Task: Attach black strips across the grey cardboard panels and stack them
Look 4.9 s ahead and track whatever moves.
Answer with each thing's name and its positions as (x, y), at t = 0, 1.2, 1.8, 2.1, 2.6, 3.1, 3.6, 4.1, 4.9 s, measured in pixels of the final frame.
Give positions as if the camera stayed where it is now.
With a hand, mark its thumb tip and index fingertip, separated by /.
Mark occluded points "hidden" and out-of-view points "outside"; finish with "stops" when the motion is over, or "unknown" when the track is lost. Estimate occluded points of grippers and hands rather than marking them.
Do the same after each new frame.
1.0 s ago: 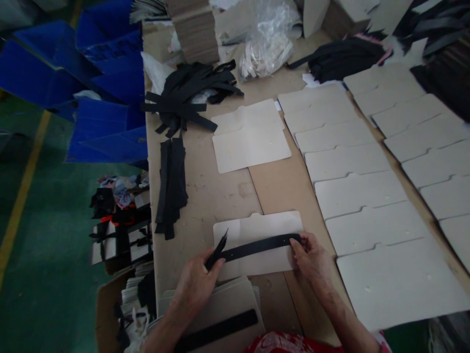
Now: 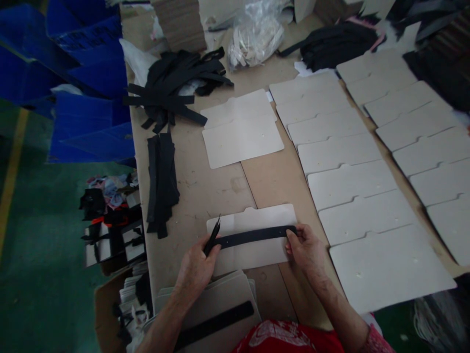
grey cardboard panel: (253, 238) (253, 238) (253, 238) (253, 238) (253, 238) (253, 238) (253, 238) (252, 246) (215, 304)
bundle of black strips: (211, 240) (217, 240) (213, 236) (213, 236) (214, 236) (223, 237) (225, 235) (208, 230) (147, 274)
left hand: (216, 245)/(218, 236) (218, 248)/(221, 241) (217, 245)/(217, 240) (218, 244)/(216, 239) (218, 245)/(214, 237) (224, 244)/(221, 243) (224, 243)/(222, 240) (217, 250)/(208, 241) (153, 276)/(156, 270)
right hand: (289, 230)/(292, 231) (288, 232)/(296, 226) (289, 231)/(296, 226) (288, 231)/(296, 226) (289, 231)/(295, 226) (284, 231)/(286, 230) (283, 230)/(286, 229) (286, 231)/(295, 226) (271, 206)/(272, 200)

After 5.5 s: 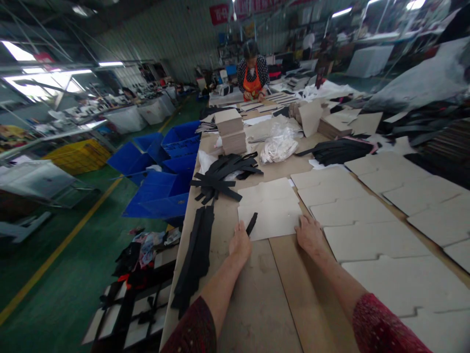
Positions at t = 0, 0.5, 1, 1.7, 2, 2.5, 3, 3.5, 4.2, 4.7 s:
grey cardboard panel: (272, 217) (286, 322) (281, 320) stops
black strip: hidden hidden hidden outside (288, 340) (286, 323) (285, 321) (292, 326) (284, 322) (284, 322)
bundle of black strips: (250, 226) (242, 347) outside outside (238, 340) (240, 333) (240, 332) outside (238, 333) (239, 330)
left hand: (247, 238)/(242, 224) outside (250, 333)/outside outside outside (253, 351)/(252, 349) (252, 349)/(251, 347) outside (247, 347)/(246, 345) (247, 344)/(244, 341)
right hand: (299, 227)/(300, 219) (342, 352)/(339, 326) (282, 351)/(270, 332) (320, 331)/(327, 335) (328, 322)/(324, 316) (318, 301)/(318, 295) (317, 300)/(317, 294) (316, 299)/(317, 297) (315, 299)/(319, 300) (316, 300)/(319, 301)

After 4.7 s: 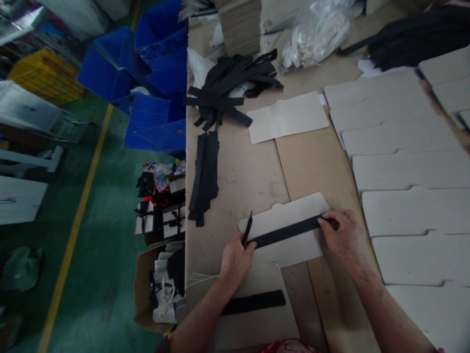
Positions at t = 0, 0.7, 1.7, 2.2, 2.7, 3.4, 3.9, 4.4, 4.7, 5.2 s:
grey cardboard panel: (286, 231) (286, 231) (286, 235) (288, 245) hidden hidden hidden (266, 312) stops
grey cardboard panel: (288, 117) (288, 117) (288, 117) (288, 117) (288, 117) (282, 114) (295, 174) (292, 234) stops
black strip: (286, 231) (287, 231) (287, 231) (283, 231) hidden hidden hidden hidden (261, 311) (261, 311)
bundle of black strips: (246, 234) (256, 234) (243, 227) (203, 234) (213, 209) (255, 127) (256, 177) (246, 241) (264, 266) (261, 264)
left hand: (252, 243)/(250, 241) (252, 241)/(254, 242) (249, 242)/(239, 231) (226, 248)/(222, 236) (219, 215)/(219, 219) (256, 136)/(250, 128) (252, 186)/(253, 173) (246, 228)/(263, 237) (264, 245)/(287, 256) (279, 285)/(278, 278)
right hand: (321, 218)/(323, 219) (322, 220)/(319, 219) (317, 219)/(331, 208) (339, 239)/(341, 228) (320, 169)/(321, 164) (308, 125)/(317, 119) (332, 189)/(331, 189) (335, 239)/(335, 229) (296, 246)/(286, 229) (306, 263)/(315, 277)

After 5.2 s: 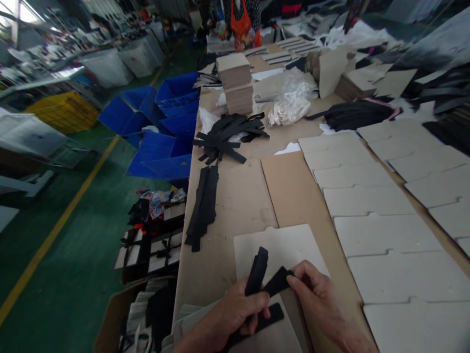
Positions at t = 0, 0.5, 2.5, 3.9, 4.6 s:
black strip: (275, 283) (277, 270) (271, 299) (276, 260) (278, 256)
bundle of black strips: (254, 279) (231, 267) (221, 288) (235, 258) (237, 255)
left hand: (270, 296)/(269, 294) (244, 275)/(240, 276) (232, 311)/(242, 328) (248, 271)/(246, 267) (249, 266)/(248, 264)
right hand: (291, 275)/(299, 289) (313, 262)/(314, 264) (305, 280)/(307, 291) (308, 247)/(311, 252) (309, 244)/(312, 250)

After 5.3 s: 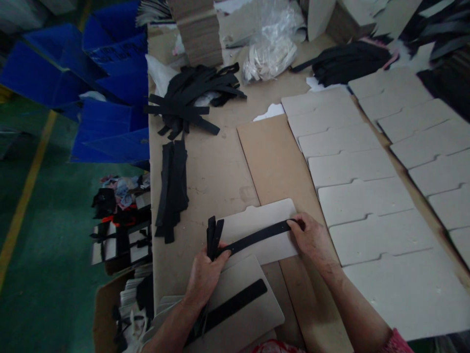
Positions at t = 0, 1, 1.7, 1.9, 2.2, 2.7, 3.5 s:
grey cardboard panel: (257, 233) (257, 233) (257, 233) (257, 233) (257, 233) (260, 236) (220, 320)
black strip: (258, 236) (258, 234) (259, 234) (258, 233) (258, 232) (258, 235) (218, 318)
bundle of black strips: (213, 242) (212, 237) (223, 238) (225, 235) (225, 233) (208, 239) outside
left hand: (227, 251)/(227, 247) (224, 245)/(221, 243) (225, 244)/(226, 245) (229, 244)/(226, 246) (230, 243)/(226, 245) (219, 253)/(213, 250) outside/(145, 337)
right hand: (290, 221)/(292, 223) (289, 222)/(294, 218) (290, 223)/(289, 223) (289, 222)/(289, 223) (282, 225)/(289, 222) (286, 227)/(297, 219) (260, 286)/(268, 261)

